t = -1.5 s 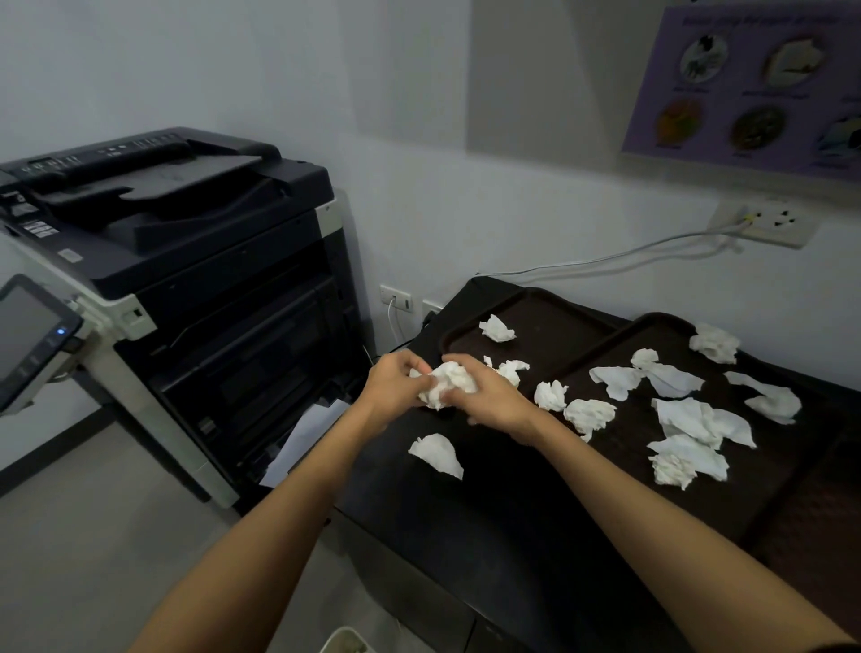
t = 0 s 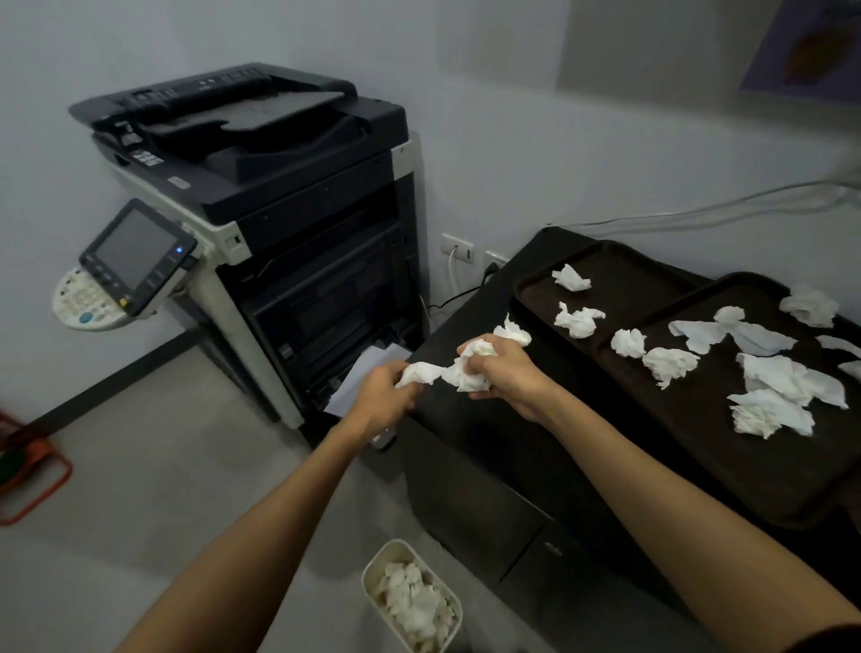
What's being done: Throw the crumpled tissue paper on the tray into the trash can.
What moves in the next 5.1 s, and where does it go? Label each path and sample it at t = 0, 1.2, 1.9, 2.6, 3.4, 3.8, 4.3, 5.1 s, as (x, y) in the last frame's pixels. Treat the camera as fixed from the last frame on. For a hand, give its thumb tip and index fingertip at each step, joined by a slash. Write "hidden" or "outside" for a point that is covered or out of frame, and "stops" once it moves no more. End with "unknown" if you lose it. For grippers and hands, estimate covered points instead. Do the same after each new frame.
crumpled white tissue wad: (470, 368) (404, 569) (397, 560) hidden hidden hidden hidden hidden
flat white tissue piece: (421, 373) (378, 571) (380, 559) hidden hidden hidden hidden hidden
small crumpled white tissue: (511, 333) (511, 333) (511, 333) (511, 333) (520, 334) (525, 330) (523, 318) (486, 302)
twisted crumpled white tissue: (579, 320) (579, 320) (579, 320) (579, 320) (579, 320) (579, 320) (564, 325) (538, 296)
left hand: (418, 386)/(419, 378) (378, 578)/(375, 579) (372, 569)/(371, 565) (349, 358)/(352, 345) (526, 338)/(516, 320) (518, 322)/(524, 325) (543, 315)/(528, 316) (497, 309)/(483, 281)
right hand: (470, 368)/(457, 352) (397, 573)/(405, 563) (397, 572)/(397, 551) (394, 364)/(386, 336) (575, 334)/(563, 321) (605, 293)/(581, 286) (570, 329)/(556, 319) (537, 299)/(526, 290)

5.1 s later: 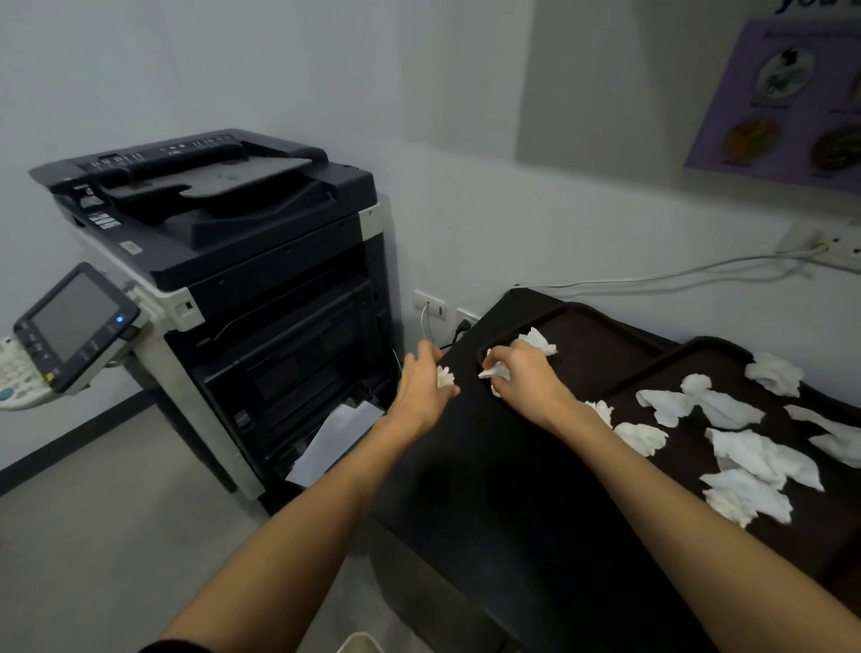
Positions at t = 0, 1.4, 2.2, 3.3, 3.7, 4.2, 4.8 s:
small crumpled white tissue: (444, 377) outside outside hidden hidden hidden hidden
twisted crumpled white tissue: (496, 372) outside outside hidden hidden hidden hidden
crumpled white tissue: (642, 438) (642, 438) (642, 438) (642, 438) (642, 438) (647, 417) (566, 393)
left hand: (455, 385)/(441, 355) outside outside (523, 387)/(530, 358) (610, 404)/(612, 382) (632, 414)/(610, 397) (577, 384)/(579, 385)
right hand: (496, 374)/(485, 364) outside outside (641, 417)/(627, 401) (657, 446)/(635, 417) (651, 425)/(650, 408) (610, 401)/(590, 366)

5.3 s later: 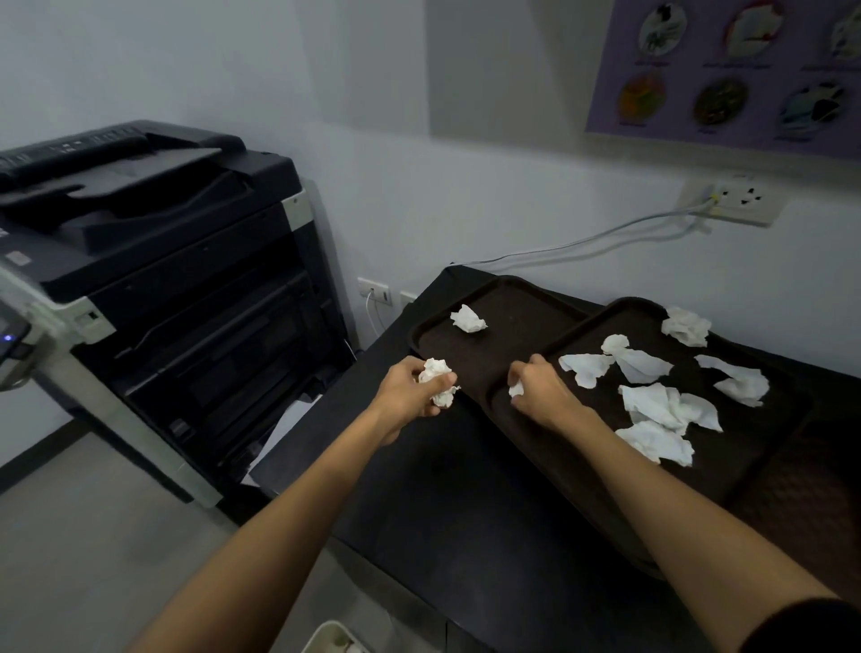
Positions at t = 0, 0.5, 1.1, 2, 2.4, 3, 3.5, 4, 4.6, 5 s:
small white tissue ball: (517, 389) (421, 395) (258, 584) outside outside hidden hidden hidden hidden hidden
crumpled white tissue: (439, 381) (327, 429) (206, 580) outside outside hidden hidden hidden hidden hidden
tightly crumpled white tissue: (638, 448) (638, 448) (638, 448) (638, 448) (638, 448) (638, 448) (638, 448) (633, 449) (628, 449) (593, 395)
left hand: (456, 375)/(441, 370) (344, 421)/(341, 414) (218, 576)/(192, 566) outside outside (245, 649)/(247, 628) (234, 490)/(234, 465) (448, 407)/(444, 384) (568, 416)/(566, 400) (610, 362)/(625, 376)
right hand: (517, 396)/(512, 384) (410, 412)/(407, 390) (237, 608)/(236, 580) outside outside/(335, 650) (269, 625)/(265, 599) (262, 498)/(258, 469) (526, 412)/(516, 388) (622, 456)/(616, 447) (602, 383)/(600, 373)

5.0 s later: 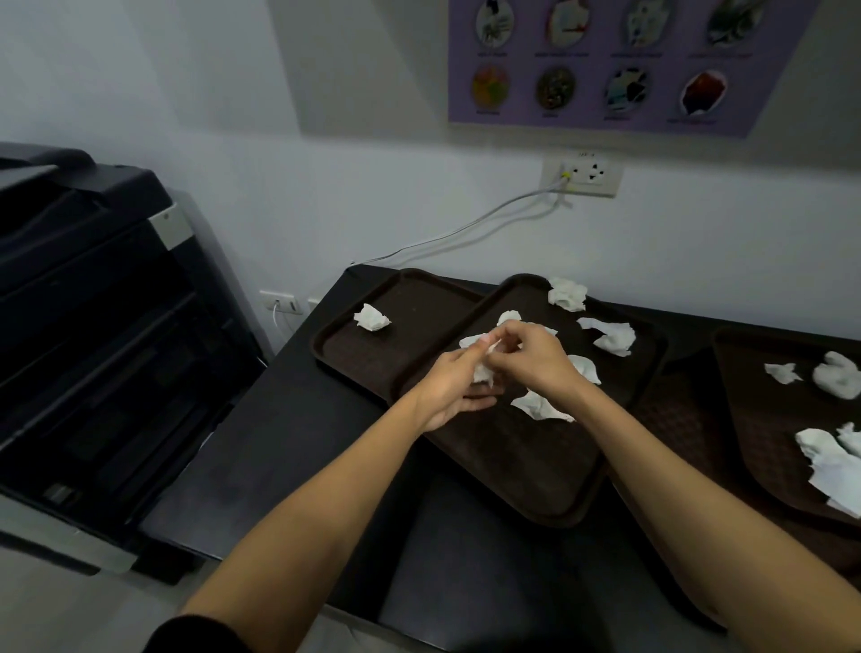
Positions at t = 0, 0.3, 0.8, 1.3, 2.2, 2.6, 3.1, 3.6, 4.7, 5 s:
tightly crumpled white tissue: (482, 372) (453, 366) (421, 361) (388, 346) (81, 625) outside outside outside hidden hidden
small flat white tissue: (472, 341) (472, 341) (471, 345) (439, 333) (149, 608) outside outside outside hidden hidden
left hand: (491, 338)/(507, 348) (465, 348)/(461, 349) (443, 357)/(432, 357) (412, 345)/(406, 341) (122, 610)/(134, 603) outside outside outside (131, 442)/(136, 416) (269, 363)/(268, 346)
right hand: (488, 358)/(484, 350) (492, 325)/(477, 316) (479, 351)/(468, 340) (450, 330)/(434, 328) (156, 601)/(142, 589) outside outside outside (158, 498)/(140, 459) (319, 384)/(307, 358)

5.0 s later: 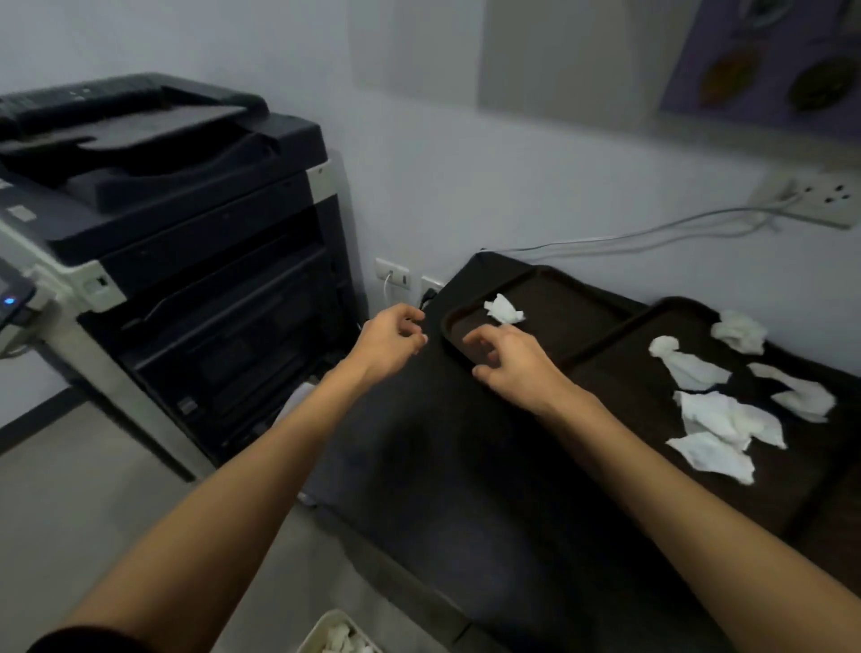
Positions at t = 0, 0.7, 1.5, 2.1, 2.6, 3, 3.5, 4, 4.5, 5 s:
small folded crumpled white tissue: (503, 310) (509, 310) (635, 305) (576, 300) (382, 383) (231, 534) outside outside outside hidden
white tissue with balled end: (687, 366) (687, 366) (672, 360) (649, 320) (463, 426) (286, 587) outside outside outside hidden
left hand: (424, 335)/(423, 318) (522, 329)/(521, 308) (658, 308)/(648, 308) (600, 300)/(593, 294) (398, 395)/(395, 378) (248, 534)/(223, 538) outside outside outside (245, 494)/(243, 432)
right hand: (476, 369)/(464, 339) (557, 335)/(546, 319) (673, 362)/(649, 335) (662, 304)/(643, 291) (474, 411)/(453, 376) (302, 569)/(282, 539) (352, 641)/(342, 632) outside outside/(343, 652) (285, 534)/(268, 471)

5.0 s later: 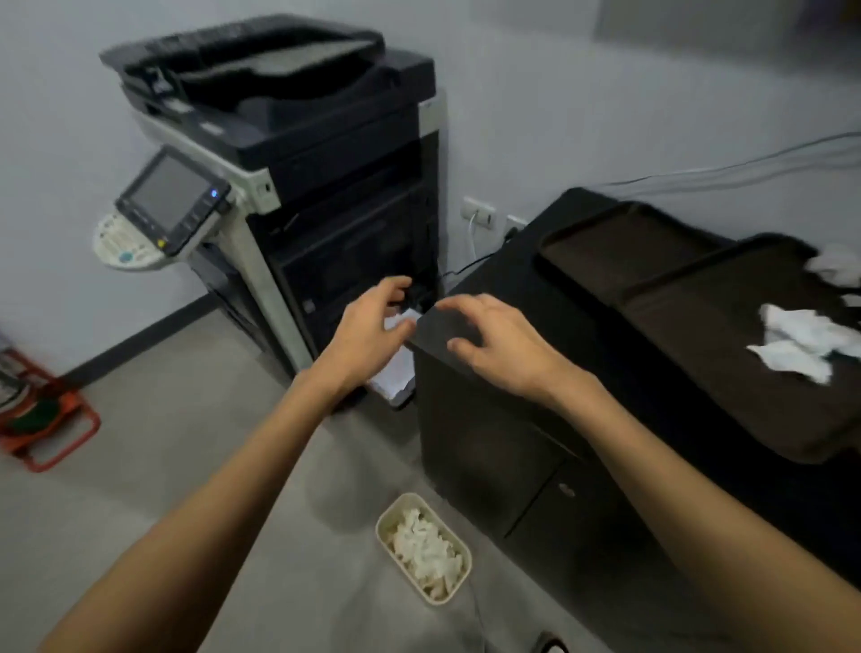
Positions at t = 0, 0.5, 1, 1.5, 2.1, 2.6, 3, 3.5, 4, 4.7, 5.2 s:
large wrinkled white tissue: (810, 330) (810, 330) (810, 330) (801, 309) (831, 303) (774, 287) (766, 283) (649, 275) (455, 305) (385, 445) (407, 508)
flat wrinkled white tissue: (792, 359) (792, 359) (792, 359) (792, 359) (792, 359) (799, 338) (802, 326) (738, 269) (518, 314) (418, 466) (434, 509)
left hand: (415, 320)/(411, 279) (754, 215)/(759, 166) (776, 330)/(770, 299) (793, 301)/(775, 277) (837, 272)/(834, 278) (751, 283)/(772, 285) (800, 282)/(771, 277) (665, 284)/(647, 260) (452, 315)/(456, 302) (378, 447)/(382, 449) (399, 506)/(397, 503)
right hand: (451, 341)/(436, 300) (839, 258)/(822, 222) (860, 329)/(832, 296) (849, 297)/(820, 290) outside (809, 342)/(782, 322) (818, 323)/(792, 318) (751, 264)/(725, 256) (525, 308)/(508, 299) (425, 461)/(414, 455) (434, 509)/(428, 505)

